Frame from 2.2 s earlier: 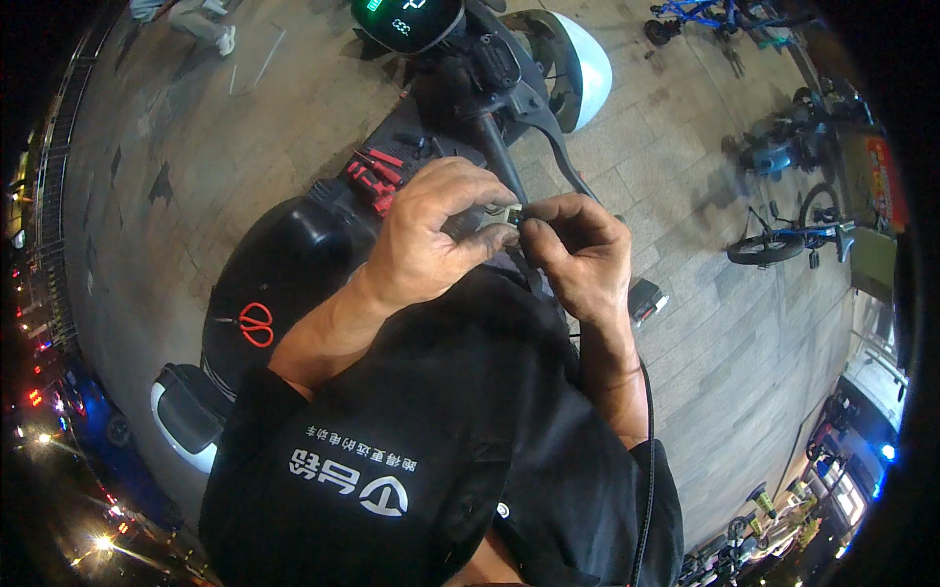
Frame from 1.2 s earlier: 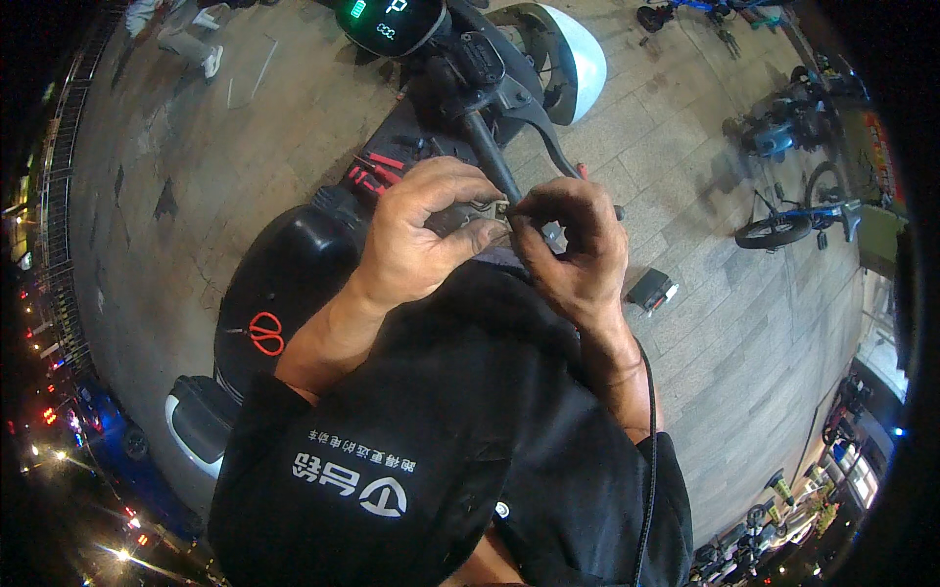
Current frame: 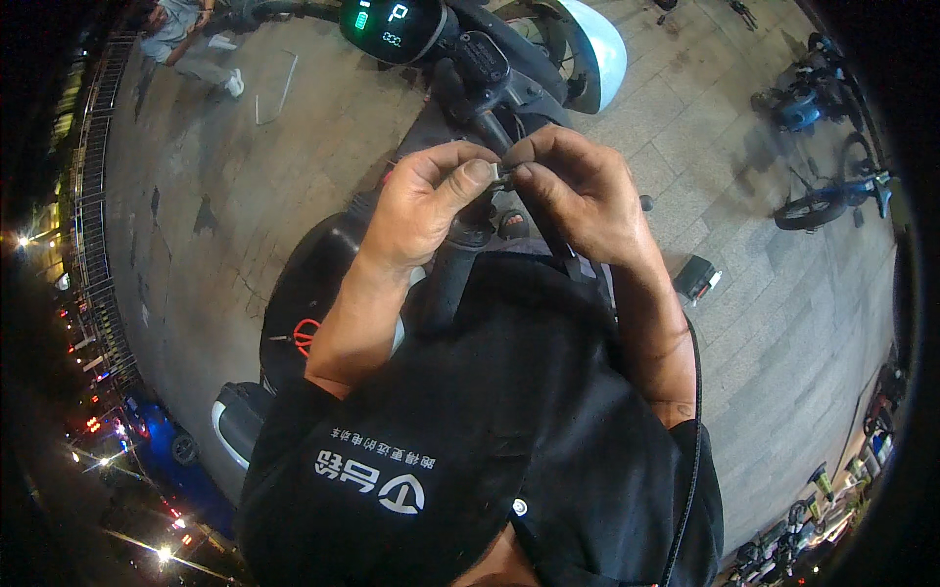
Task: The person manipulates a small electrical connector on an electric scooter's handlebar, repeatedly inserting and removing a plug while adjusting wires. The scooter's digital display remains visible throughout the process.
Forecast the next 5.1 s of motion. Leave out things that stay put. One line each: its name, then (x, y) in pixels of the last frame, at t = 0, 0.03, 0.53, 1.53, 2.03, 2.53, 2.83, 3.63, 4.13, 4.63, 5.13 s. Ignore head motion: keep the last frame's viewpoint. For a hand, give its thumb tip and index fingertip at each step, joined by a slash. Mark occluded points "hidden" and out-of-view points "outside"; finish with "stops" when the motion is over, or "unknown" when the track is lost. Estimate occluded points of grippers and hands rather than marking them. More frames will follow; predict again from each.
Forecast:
small white plastic connector: (495, 172) (495, 172) (488, 168) (493, 171) (494, 180) (499, 190) (500, 195) (515, 189) (538, 188) (526, 197) (488, 190)
black throttle grip with wires: (454, 264) (454, 264) (453, 266) (460, 267) (463, 269) (466, 273) (464, 271) (460, 268) (457, 263) (485, 279) (484, 289)
small wired plug with metal terminals: (508, 173) (508, 173) (501, 174) (520, 174) (537, 190) (553, 198) (550, 201) (506, 185) (480, 177) (493, 190) (492, 184)
left hand: (482, 165)/(496, 161) (481, 165)/(495, 160) (474, 159)/(493, 156) (467, 164)/(495, 157) (472, 182)/(500, 167) (479, 196)/(500, 175) (483, 203)/(498, 176) (483, 189)/(500, 160) (436, 161)/(475, 153) (451, 177)/(461, 161) (455, 198)/(467, 173)
right hand: (521, 174)/(514, 163) (521, 173)/(514, 161) (522, 170)/(514, 155) (539, 169)/(531, 161) (560, 178)/(550, 177) (572, 189)/(563, 188) (568, 190)/(560, 182) (522, 206)/(532, 172) (544, 202)/(549, 180) (534, 214)/(534, 180) (492, 214)/(472, 172)

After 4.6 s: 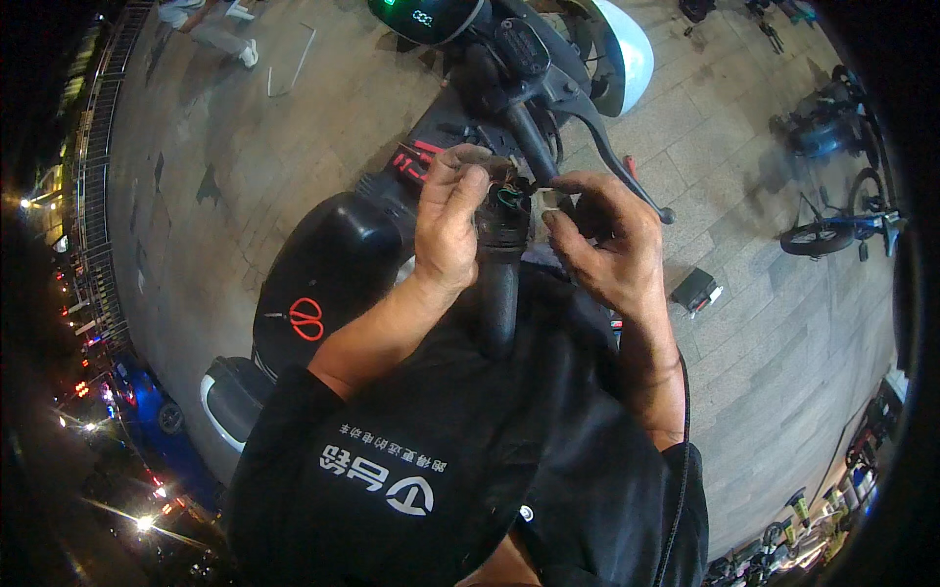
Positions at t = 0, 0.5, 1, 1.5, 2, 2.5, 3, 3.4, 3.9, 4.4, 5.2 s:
small white plastic connector: (551, 200) (511, 188) (474, 177) (470, 176) (479, 163) (487, 166) (481, 164) (482, 162) (493, 164) stops
small wired plug with metal terminals: (515, 188) (516, 181) (517, 173) (499, 186) (494, 184) stops
left hand: (473, 170)/(485, 154) (477, 193)/(491, 167) (450, 167)/(481, 163) (446, 168)/(468, 161) (466, 167)/(473, 149) (465, 174)/(480, 148) (460, 165)/(480, 146) (463, 164)/(480, 143) (465, 164)/(482, 142) (478, 171)/(498, 152) (479, 173)/(502, 151)
right hand: (557, 218)/(562, 183) (515, 214)/(500, 168) (527, 194)/(525, 173) (508, 200)/(506, 175) (498, 205)/(506, 185) (497, 204)/(505, 188) (492, 204)/(505, 191) (493, 202)/(504, 190) (494, 202)/(506, 187) stops

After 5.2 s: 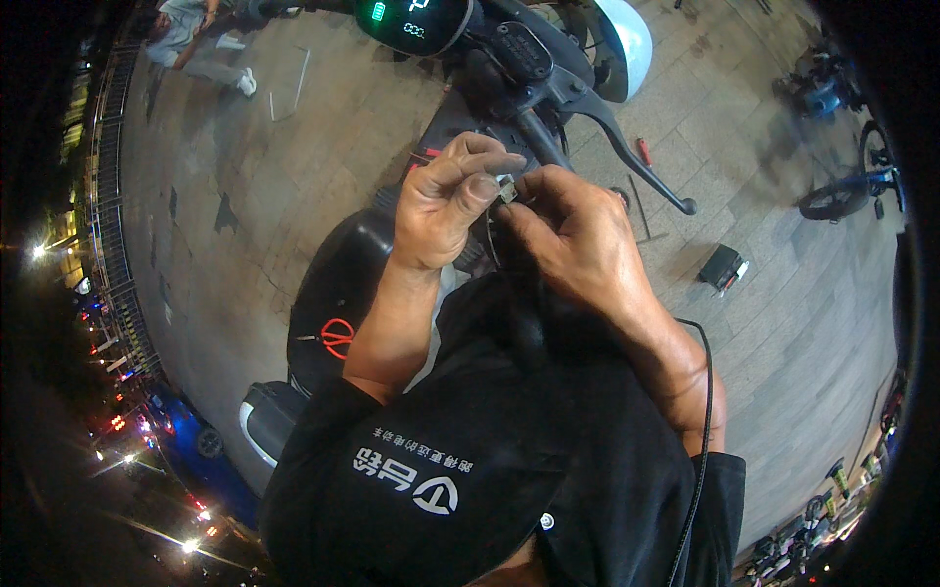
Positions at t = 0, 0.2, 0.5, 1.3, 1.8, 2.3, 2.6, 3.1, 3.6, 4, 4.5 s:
right hand: (514, 213)/(524, 195) (514, 212)/(525, 195) (515, 209)/(527, 193) (516, 208)/(526, 188) (516, 209)/(526, 192) (524, 207)/(526, 192) (530, 202)/(529, 189) (531, 200)/(535, 189) (533, 200)/(540, 194) (533, 199)/(542, 195) (532, 212)/(543, 194)

